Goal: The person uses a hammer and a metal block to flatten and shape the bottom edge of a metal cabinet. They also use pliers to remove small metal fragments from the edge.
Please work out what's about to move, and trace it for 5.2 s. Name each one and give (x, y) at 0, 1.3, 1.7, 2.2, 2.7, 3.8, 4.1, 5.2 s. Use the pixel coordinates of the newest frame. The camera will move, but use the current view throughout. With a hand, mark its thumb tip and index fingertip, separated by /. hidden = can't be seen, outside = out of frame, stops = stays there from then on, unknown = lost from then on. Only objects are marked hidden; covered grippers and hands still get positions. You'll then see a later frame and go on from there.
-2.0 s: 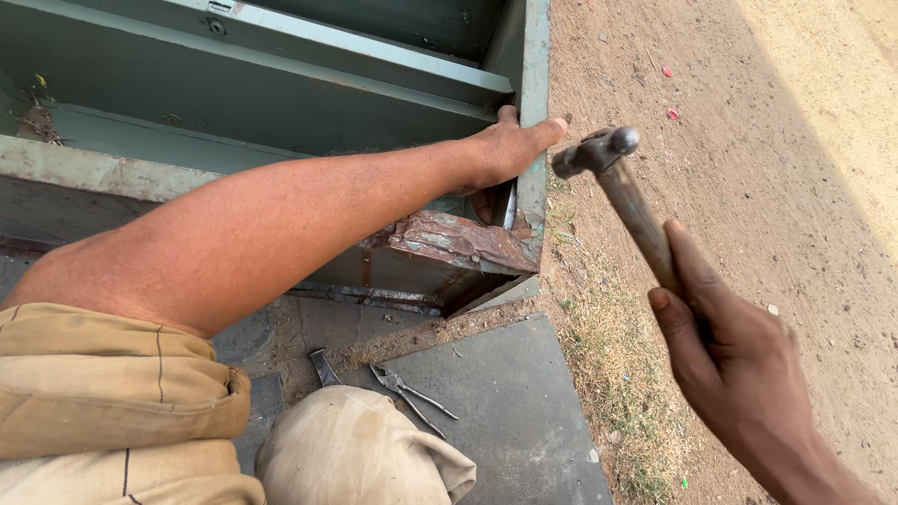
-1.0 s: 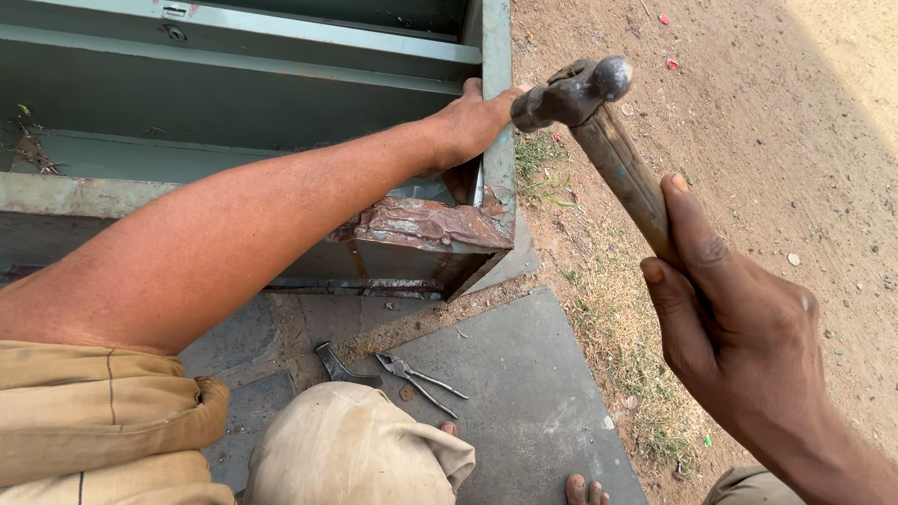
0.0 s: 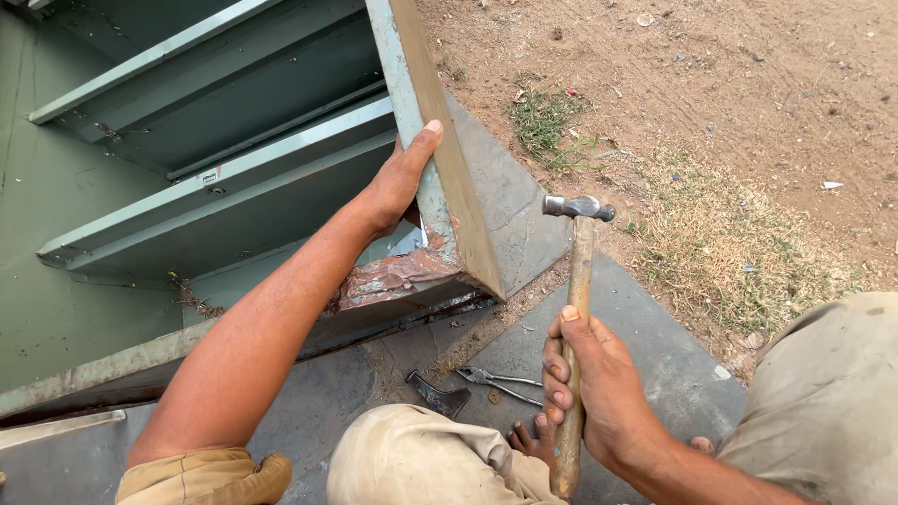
ball-peen hammer with wooden handle: (579, 295) (565, 302) (592, 361) hidden hidden hidden hidden (588, 357)
rectangular metal block: (420, 227) (447, 236) (477, 247) (520, 300) (516, 315) (494, 313) (493, 322) (486, 294)
left hand: (432, 130)/(426, 128) (394, 130)/(473, 175) (456, 165)/(483, 187) (504, 260)/(487, 286) (507, 284)/(512, 298) (505, 272)/(502, 289) (506, 273)/(501, 290) (501, 256)/(508, 267)
right hand: (573, 311)/(554, 340) (559, 323)/(568, 358) (572, 357)/(587, 374) (589, 381)/(592, 396) (611, 389)/(609, 404) (589, 365)/(589, 373) (583, 377)/(590, 368) (573, 358)/(579, 371)

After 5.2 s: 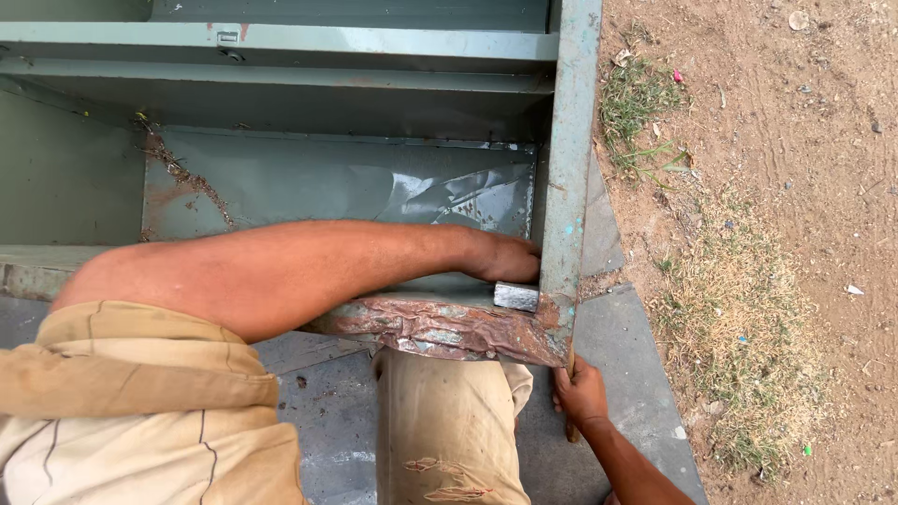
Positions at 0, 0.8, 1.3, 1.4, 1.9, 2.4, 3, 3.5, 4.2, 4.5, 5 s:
ball-peen hammer with wooden handle: (570, 365) (576, 340) (785, 327) (789, 345) (673, 364) (695, 377) (726, 335) (852, 342) (688, 382) (688, 385) (723, 403)
rectangular metal block: (516, 296) (559, 266) (592, 235) (597, 234) (590, 228) (570, 236) (544, 251) (527, 284) (553, 267) (556, 261) (563, 257)
left hand: (553, 271)/(547, 273) (574, 264)/(571, 281) (597, 241)/(584, 257) (601, 238)/(587, 254) (598, 237)/(587, 240) (593, 256)/(596, 243) (558, 257)/(562, 251) (552, 295)/(537, 302) (576, 285)/(577, 287) (581, 277)/(587, 272) (587, 273)/(588, 262)
right hand: (556, 360)/(555, 372) (561, 349)/(564, 369) (716, 372)/(728, 335) (733, 427)/(820, 367) (670, 455)/(717, 377) (679, 444)/(738, 377) (720, 432)/(768, 371) (807, 419)/(874, 359) (708, 476)/(741, 407) (711, 475)/(758, 414) (714, 476)/(764, 412)

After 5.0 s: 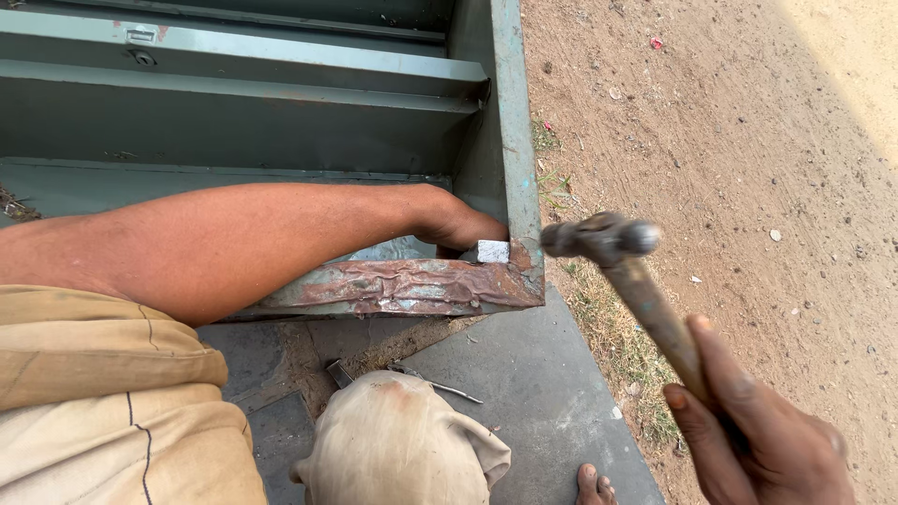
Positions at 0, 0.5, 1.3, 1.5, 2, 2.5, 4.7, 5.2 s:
ball-peen hammer with wooden handle: (657, 320) (649, 308) (643, 299) (631, 276) (680, 277) (668, 266) (572, 360) (572, 360)
rectangular metal block: (492, 251) (492, 249) (488, 248) (489, 250) (475, 264) (439, 273) hidden hidden
steel pliers: (429, 384) (429, 384) (429, 384) (429, 384) (429, 384) (429, 384) (427, 384) (487, 421)
left hand: (518, 256)/(513, 258) (516, 260)/(515, 267) (514, 254)/(510, 261) (509, 254)/(505, 266) (501, 253)/(491, 273) (468, 265)/(454, 279) (182, 358)/(202, 361) (308, 282)/(346, 290)
right hand: (667, 385)/(687, 317) (660, 374)/(680, 300) (647, 371)/(672, 292) (649, 363)/(667, 292) (679, 346)/(708, 292) (672, 325)/(685, 279) (403, 380)/(411, 390) (455, 372)/(444, 342)

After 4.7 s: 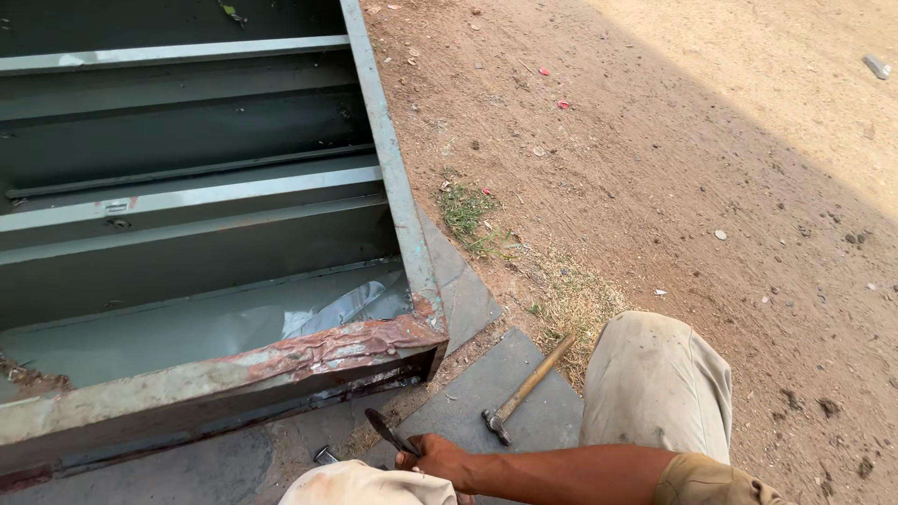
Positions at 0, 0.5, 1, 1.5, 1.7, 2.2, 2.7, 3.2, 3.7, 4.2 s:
steel pliers: (396, 440) (414, 415) (391, 396) (400, 389) (405, 392) (415, 398) (405, 392) (412, 377) (411, 366) (379, 383)
left hand: (176, 474)/(196, 475) (261, 367)/(304, 370) (309, 377)/(317, 402) (306, 371)/(322, 394) (303, 353)/(341, 372) (327, 353)/(357, 358) (305, 352)/(335, 361) (308, 350)/(340, 358) (311, 355)/(344, 361) (279, 355)/(299, 367)
right hand: (396, 454)/(408, 464) (421, 424)/(410, 401) (395, 409)/(387, 400) (412, 401)/(412, 387) (417, 404)/(420, 394) (441, 414)/(437, 409) (437, 400)/(424, 397) (442, 386)/(476, 397) (439, 365)/(467, 358) (415, 387)/(439, 398)

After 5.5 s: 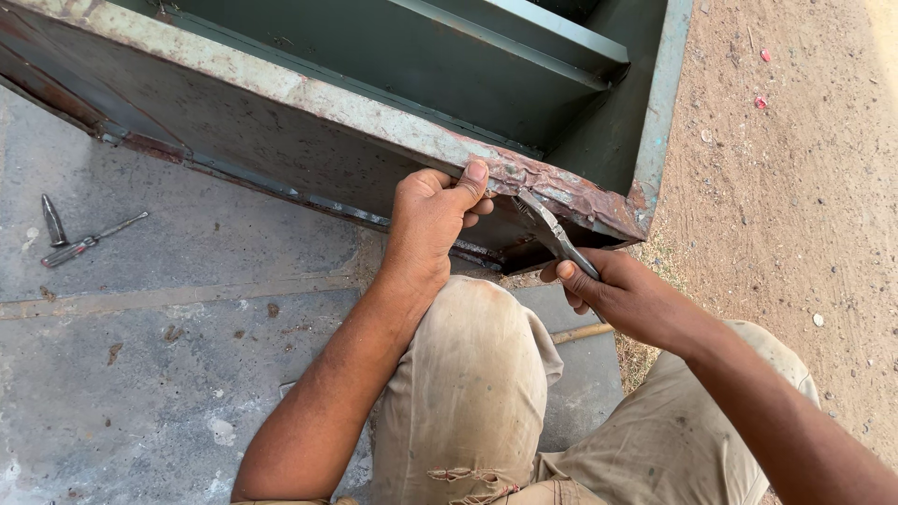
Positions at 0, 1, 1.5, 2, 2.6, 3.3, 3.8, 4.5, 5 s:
steel pliers: (558, 236) (565, 223) (559, 238) (537, 224) (509, 207) (539, 239) (547, 228) (569, 276) (554, 274)
left hand: (484, 162)/(487, 192) (495, 155)/(500, 180) (489, 163)/(497, 189) (413, 141)/(451, 157) (422, 142)/(444, 158) (417, 154)/(440, 171) (419, 154)/(445, 172) (550, 262)/(517, 239) (533, 236)/(511, 242)
right hand: (557, 264)/(553, 292) (549, 262)/(576, 275) (557, 264)/(585, 272) (531, 253)/(549, 274) (496, 224)/(519, 225) (528, 262)/(531, 269) (536, 255)/(569, 282) (551, 290)/(547, 291) (537, 280)/(535, 274)

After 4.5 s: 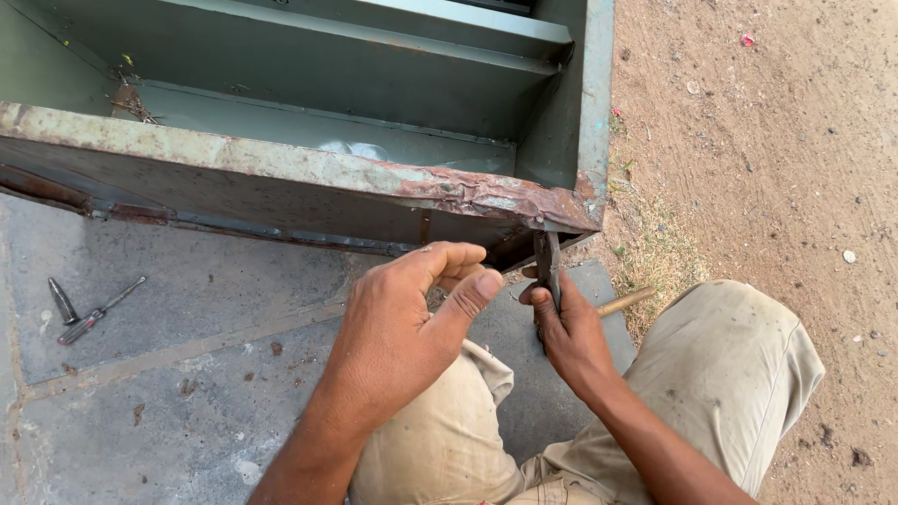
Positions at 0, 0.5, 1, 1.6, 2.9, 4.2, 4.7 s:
steel pliers: (549, 269) (533, 269) (520, 257) (511, 244) (493, 246) (457, 222) (460, 237)
left hand: (493, 274)/(468, 251) (479, 247)/(466, 254) (448, 235)/(447, 242) (427, 183)/(447, 183) (399, 198)/(425, 185) (391, 186)/(403, 189) (395, 197)/(404, 196)
right hand: (531, 287)/(531, 287) (516, 279)/(516, 272) (498, 265)/(497, 254) (491, 248)/(496, 237) (473, 246)/(471, 235) (428, 224)/(432, 230) (437, 238)/(445, 240)

